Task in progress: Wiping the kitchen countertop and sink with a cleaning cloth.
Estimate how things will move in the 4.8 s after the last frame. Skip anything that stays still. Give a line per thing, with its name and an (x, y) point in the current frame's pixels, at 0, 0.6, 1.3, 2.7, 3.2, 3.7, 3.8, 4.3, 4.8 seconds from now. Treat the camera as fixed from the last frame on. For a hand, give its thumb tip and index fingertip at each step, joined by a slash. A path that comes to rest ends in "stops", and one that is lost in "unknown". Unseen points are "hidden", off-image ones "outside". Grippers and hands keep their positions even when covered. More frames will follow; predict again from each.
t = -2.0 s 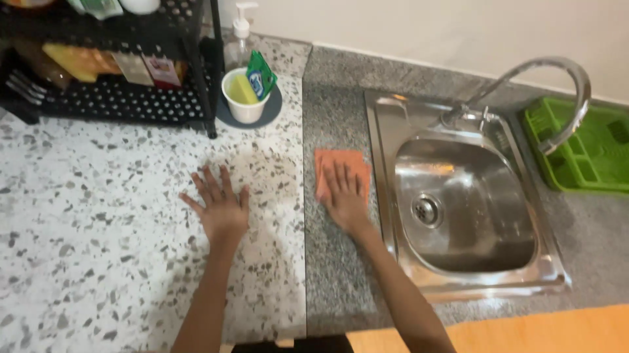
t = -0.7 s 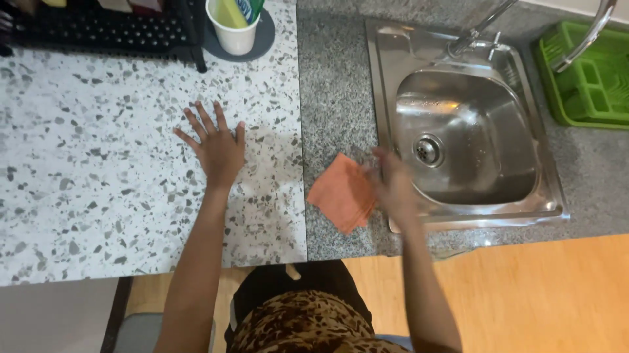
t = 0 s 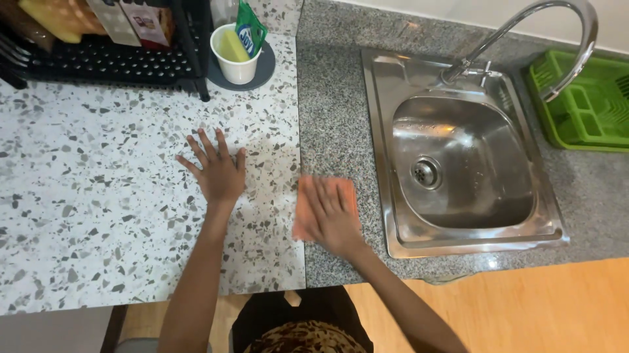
orange cleaning cloth: (326, 208) (319, 179) (308, 161) (335, 172) (317, 210) (328, 208) (337, 198) (311, 228) (321, 186)
right hand: (301, 223)/(305, 185) (296, 187)/(304, 156) (287, 167)/(299, 139) (315, 179)/(315, 156) (332, 190)/(316, 191) (308, 220)/(308, 196) (316, 205)/(316, 180) (292, 247)/(289, 220) (298, 196)/(301, 169)

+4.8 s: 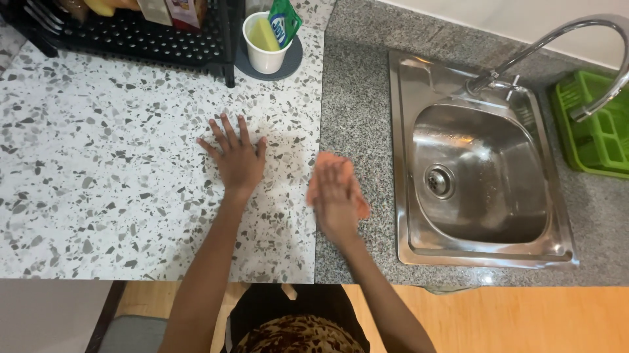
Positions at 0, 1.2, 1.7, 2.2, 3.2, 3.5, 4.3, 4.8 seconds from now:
orange cleaning cloth: (337, 186) (342, 194) (327, 190) (304, 206) (263, 157) (299, 222) (312, 214) (298, 251)
left hand: (264, 139)/(240, 118) (330, 181)/(312, 153) (342, 183)/(336, 161) (299, 201)/(304, 178) (291, 148)/(263, 127) (326, 239)/(317, 196) (344, 235)/(332, 197) (294, 274)/(320, 268)
right hand: (312, 193)/(318, 166) (385, 194)/(402, 177) (336, 177)/(339, 168) (393, 198)/(412, 179) stops

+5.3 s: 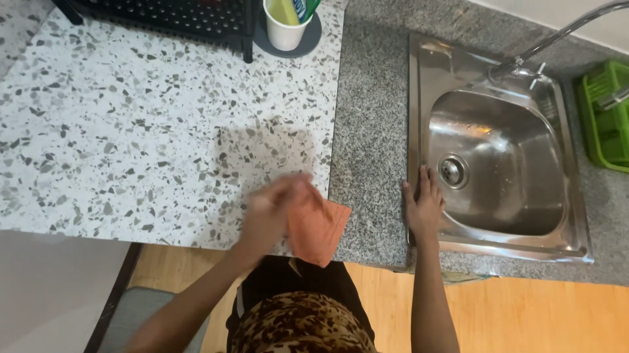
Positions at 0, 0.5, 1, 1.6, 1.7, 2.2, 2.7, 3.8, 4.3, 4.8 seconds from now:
orange cleaning cloth: (316, 226) (317, 218) (319, 224) (317, 220) (318, 221) (317, 220) (317, 222) (226, 145) (318, 199) (109, 142)
left hand: (318, 187)/(322, 177) (329, 206)/(339, 220) (302, 227)/(299, 223) (285, 238)/(289, 227) (286, 237)/(283, 233) (280, 240)/(288, 232) (283, 238)/(289, 229) (252, 133)/(234, 122) (325, 207)/(322, 181) (154, 138)/(127, 109)
right hand: (404, 183)/(422, 167) (406, 181)/(424, 165) (405, 181)/(422, 165) (328, 258)/(330, 246) (331, 253)/(332, 246) (324, 263)/(328, 255) (336, 259)/(333, 256) (421, 189)/(438, 186) (413, 187)/(433, 183) (396, 192)/(424, 188)

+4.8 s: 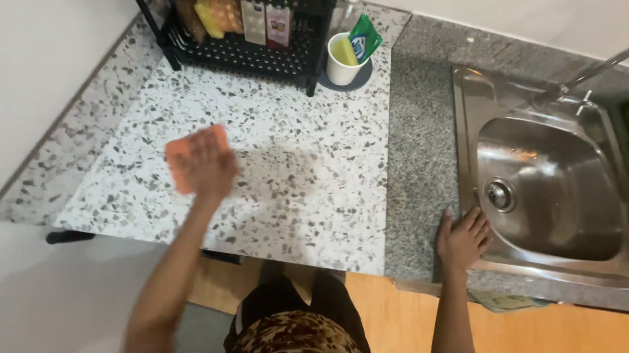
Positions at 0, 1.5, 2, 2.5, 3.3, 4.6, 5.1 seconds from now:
orange cleaning cloth: (199, 159) (184, 151) (267, 163) (192, 97) (258, 99) (300, 189) (267, 173)
left hand: (233, 157)/(214, 133) (212, 140)/(205, 147) (296, 171)/(283, 140) (182, 84)/(200, 72) (258, 84)/(273, 80) (309, 180)/(324, 171) (266, 162)/(269, 158)
right hand: (448, 213)/(476, 211) (435, 216)/(464, 211) (437, 214)/(468, 208) (435, 215)/(463, 211) (432, 216)/(462, 213) (436, 215)/(465, 211) (439, 214)/(467, 210)

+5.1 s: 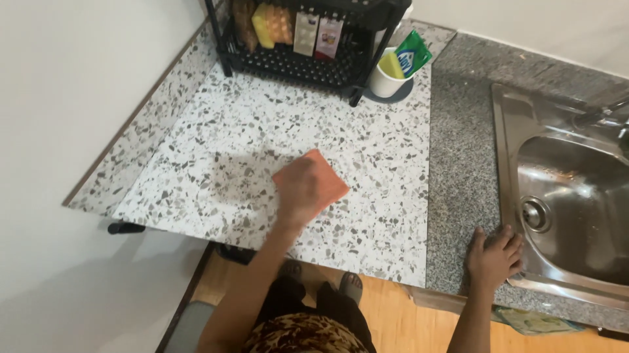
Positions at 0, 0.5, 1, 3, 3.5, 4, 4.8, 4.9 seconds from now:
orange cleaning cloth: (312, 183) (280, 149) (244, 194) (209, 180) (233, 212) (261, 170) (297, 140) (321, 152)
left hand: (311, 172)/(314, 169) (303, 146)/(289, 125) (260, 196)/(262, 189) (208, 178)/(212, 175) (248, 209)/(252, 206) (265, 157)/(274, 169) (319, 140)/(310, 126) (338, 146)/(339, 151)

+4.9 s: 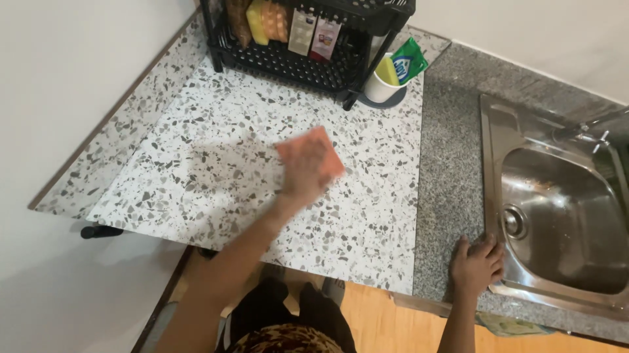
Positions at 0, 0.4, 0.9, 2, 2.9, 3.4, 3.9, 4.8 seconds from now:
orange cleaning cloth: (310, 159) (311, 203) (319, 171) (315, 150) (362, 205) (554, 261) (587, 229) (513, 213)
left hand: (328, 153)/(328, 158) (322, 212)/(324, 207) (339, 185)/(344, 162) (333, 155)/(321, 130) (379, 207)/(377, 201) (609, 264)/(610, 262) outside/(617, 235) (513, 191)/(518, 204)
right hand: (465, 241)/(492, 237) (464, 242)/(491, 238) (460, 243)/(490, 241) (462, 243)/(491, 240) (461, 243)/(483, 236) (519, 247)/(511, 249) (530, 231)/(526, 231) (512, 225)/(510, 229)

